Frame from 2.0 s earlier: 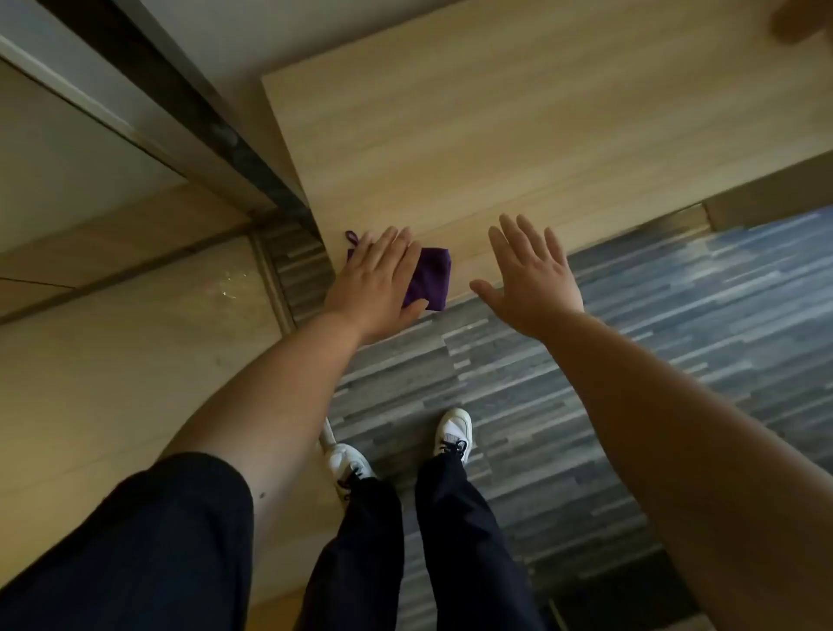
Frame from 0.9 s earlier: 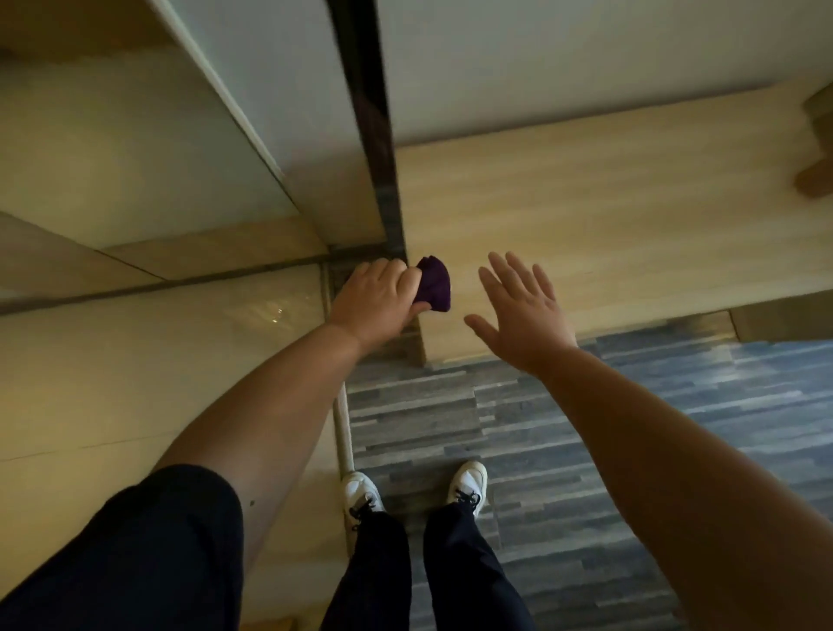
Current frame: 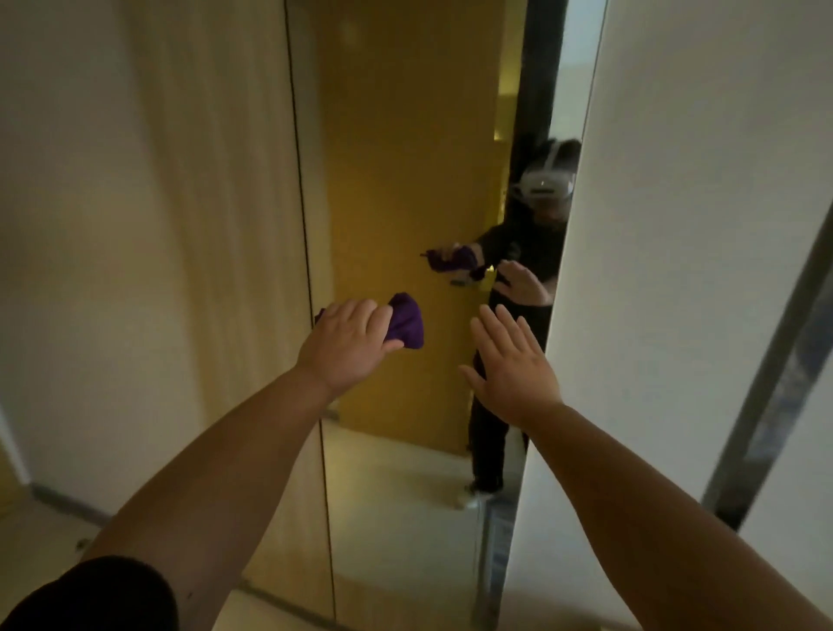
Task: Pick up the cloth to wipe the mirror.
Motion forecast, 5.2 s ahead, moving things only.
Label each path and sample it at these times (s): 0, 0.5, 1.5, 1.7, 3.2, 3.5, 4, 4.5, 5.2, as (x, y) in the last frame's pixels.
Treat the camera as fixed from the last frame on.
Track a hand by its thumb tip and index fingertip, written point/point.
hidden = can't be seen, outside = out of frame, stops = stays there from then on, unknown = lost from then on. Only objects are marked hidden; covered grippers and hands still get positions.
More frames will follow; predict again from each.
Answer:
purple cloth: (385, 321) (348, 151) outside outside outside (388, 47) (397, 204) (430, 20) (449, 61)
left hand: (398, 340)/(372, 320) (361, 166)/(339, 146) outside outside outside (408, 63)/(405, 16) (414, 224)/(413, 189) (440, 31)/outside (470, 80)/(473, 34)
right hand: (459, 363)/(474, 312) (422, 172)/(440, 126) (413, 92)/(439, 50) (419, 96)/(437, 53) (479, 89)/(491, 54) (479, 89)/(491, 54) (493, 105)/(503, 72) (516, 106)/(534, 67) (518, 110)/(531, 72)

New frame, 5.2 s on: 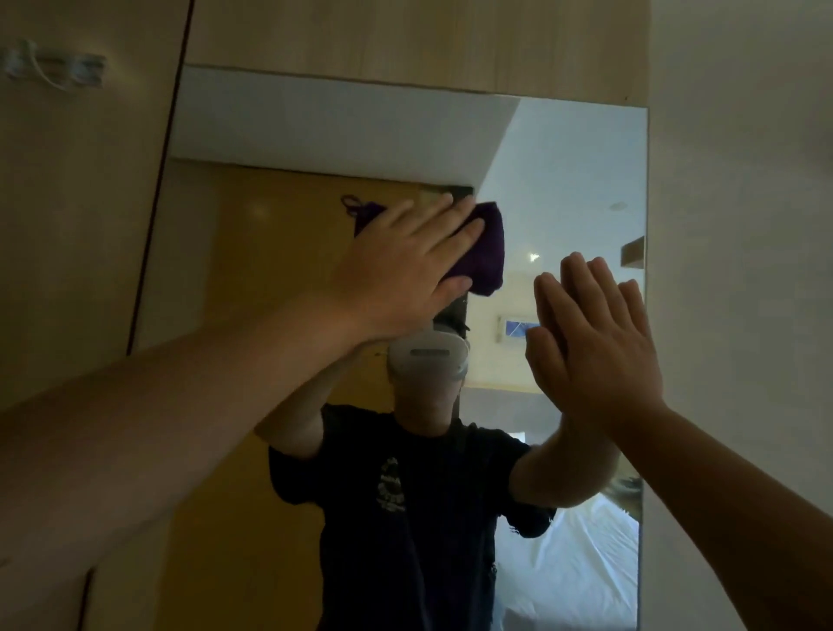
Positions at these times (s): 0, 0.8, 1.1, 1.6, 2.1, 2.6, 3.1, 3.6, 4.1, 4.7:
purple cloth: (436, 247) (456, 378) (530, 73) (508, 259) (492, 464) (617, 96) (595, 286) (566, 507) (449, 514) (107, 489)
left hand: (469, 277)/(470, 219) (479, 389)/(475, 345) (556, 92)/(550, 39) (537, 286)/(535, 232) (510, 479)/(524, 440) (646, 115)/(646, 65) (624, 318)/(625, 262) (574, 533)/(603, 493) (472, 535)/(483, 481) (129, 511)/(139, 449)
right hand: (541, 325)/(550, 277) (593, 322)/(601, 280) (596, 324)/(600, 279) (602, 325)/(605, 278) (681, 306)/(695, 265) (673, 322)/(707, 274) (676, 322)/(694, 279) (696, 344)/(695, 304) (579, 443)/(570, 416) (277, 530)/(298, 475)

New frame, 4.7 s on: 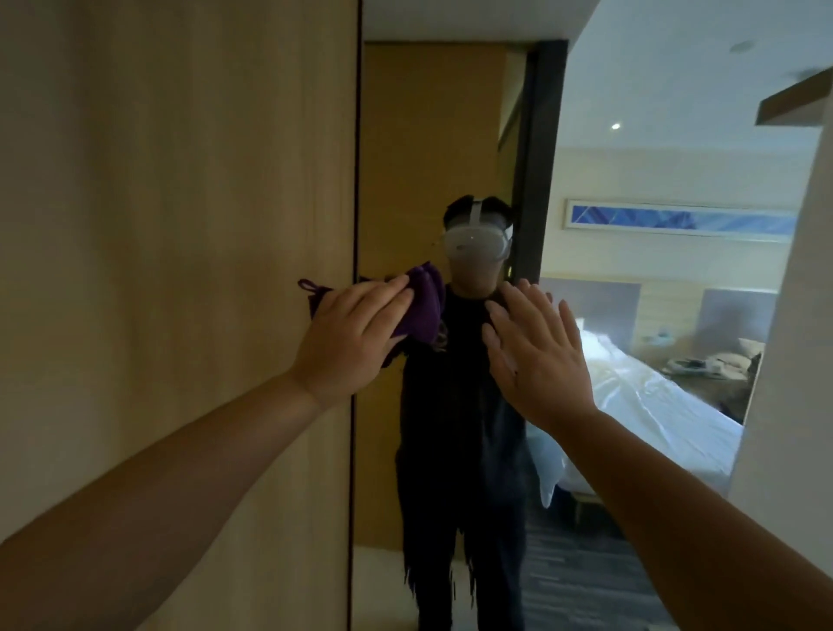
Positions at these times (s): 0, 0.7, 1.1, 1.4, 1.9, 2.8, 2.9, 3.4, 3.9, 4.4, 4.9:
purple cloth: (388, 310) (418, 301) (400, 499) (413, 434) (510, 205) (511, 376) (540, 303) (581, 328) (553, 470) (661, 184) (641, 498)
left hand: (404, 323)/(402, 285) (442, 325)/(441, 280) (404, 508)/(428, 487) (417, 438)/(438, 419) (534, 228)/(539, 179) (512, 378)/(534, 355) (546, 313)/(562, 280) (605, 351)/(611, 307) (561, 477)/(585, 457) (688, 204)/(693, 156) (658, 520)/(684, 494)
right hand: (494, 340)/(496, 308) (506, 330)/(519, 286) (509, 330)/(520, 289) (552, 341)/(558, 297) (600, 345)/(616, 299) (635, 358)/(660, 308) (644, 362)/(667, 315) (648, 361)/(669, 315) (684, 367)/(698, 325) (719, 377)/(726, 334) (772, 380)/(757, 345)

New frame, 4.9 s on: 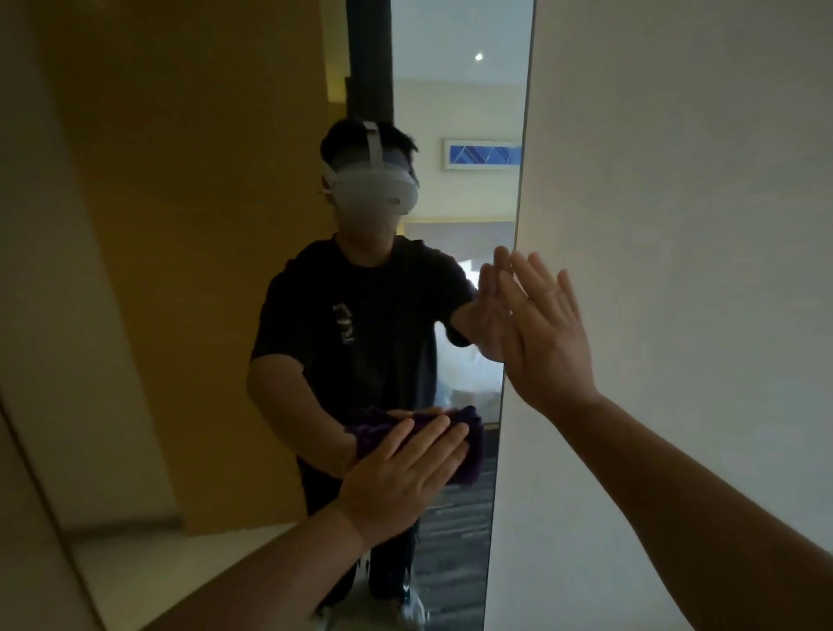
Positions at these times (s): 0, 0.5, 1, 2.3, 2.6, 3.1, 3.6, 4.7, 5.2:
purple cloth: (422, 450) (427, 190) (461, 303) outside (39, 494) (106, 413) (177, 620) (267, 609) (251, 520)
left hand: (438, 469)/(461, 437) (442, 211)/(457, 158) (483, 329)/(496, 283) (6, 519)/(34, 469) (54, 502)/(69, 463) (147, 424)/(124, 390) (194, 628)/(209, 600) (277, 627)/(301, 596) (258, 531)/(278, 502)
right hand: (504, 304)/(500, 266) (546, 328)/(554, 284) (539, 328)/(554, 287) (208, 493)/(221, 426) (234, 470)/(240, 419) (266, 502)/(282, 451) (266, 502)/(283, 454) (341, 485)/(350, 440) (388, 501)/(408, 451)

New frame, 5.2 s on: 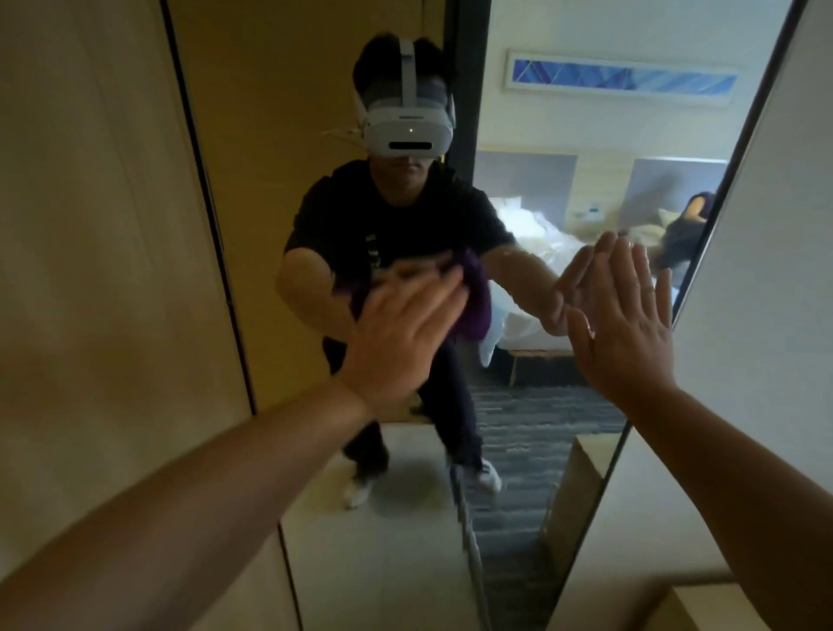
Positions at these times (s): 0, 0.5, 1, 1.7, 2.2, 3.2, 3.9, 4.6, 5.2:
purple cloth: (427, 303) (496, 309) (495, 405) (583, 312) (562, 385) (607, 417) (377, 369) (315, 441) (310, 501)
left hand: (432, 316)/(460, 285) (509, 326)/(532, 292) (505, 405)/(522, 383) (595, 330)/(624, 298) (570, 387)/(600, 367) (623, 415)/(636, 400) (390, 368)/(409, 347) (319, 446)/(337, 416) (322, 507)/(324, 479)
right hand: (570, 304)/(604, 247) (570, 303)/(606, 252) (607, 310)/(627, 261) (642, 313)/(659, 268) (706, 325)/(715, 279) (719, 383)/(730, 339) (490, 386)/(514, 317) (410, 468)/(434, 406) (408, 487)/(422, 449)

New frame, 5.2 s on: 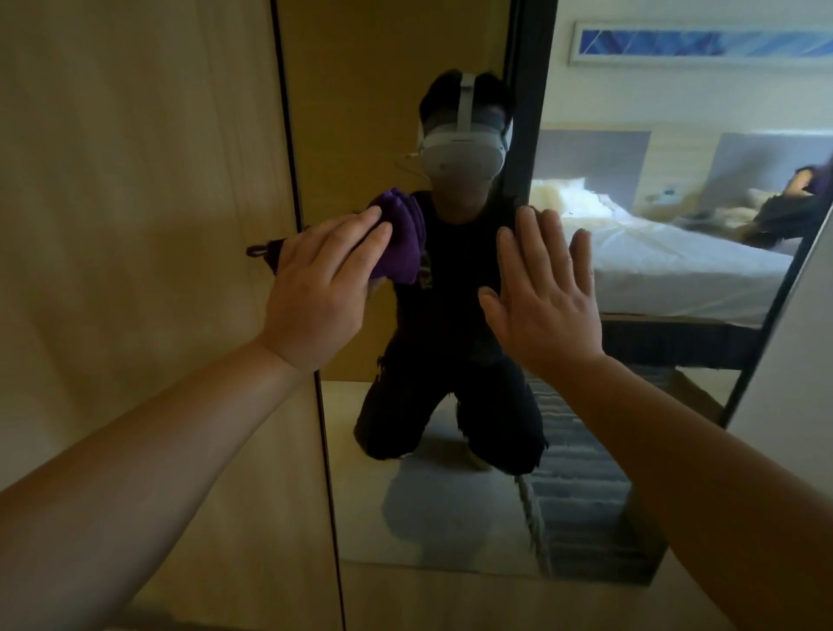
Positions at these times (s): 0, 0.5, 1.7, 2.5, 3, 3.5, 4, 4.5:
purple cloth: (357, 245) (382, 105) (444, 106) (430, 369) (537, 175) (518, 400) (659, 66) (560, 398)
left hand: (372, 252)/(377, 221) (414, 126)/(421, 69) (468, 137)/(480, 70) (446, 365)/(471, 351) (566, 206)/(581, 148) (532, 405)/(559, 382) (671, 100)/(696, 31) (571, 410)/(600, 383)
right hand: (486, 287)/(509, 224) (485, 286)/(512, 222) (551, 285)/(586, 218) (591, 278)/(631, 206) (633, 268)/(686, 203) (642, 266)/(689, 200) (684, 285)/(724, 223) (721, 310)/(763, 253)

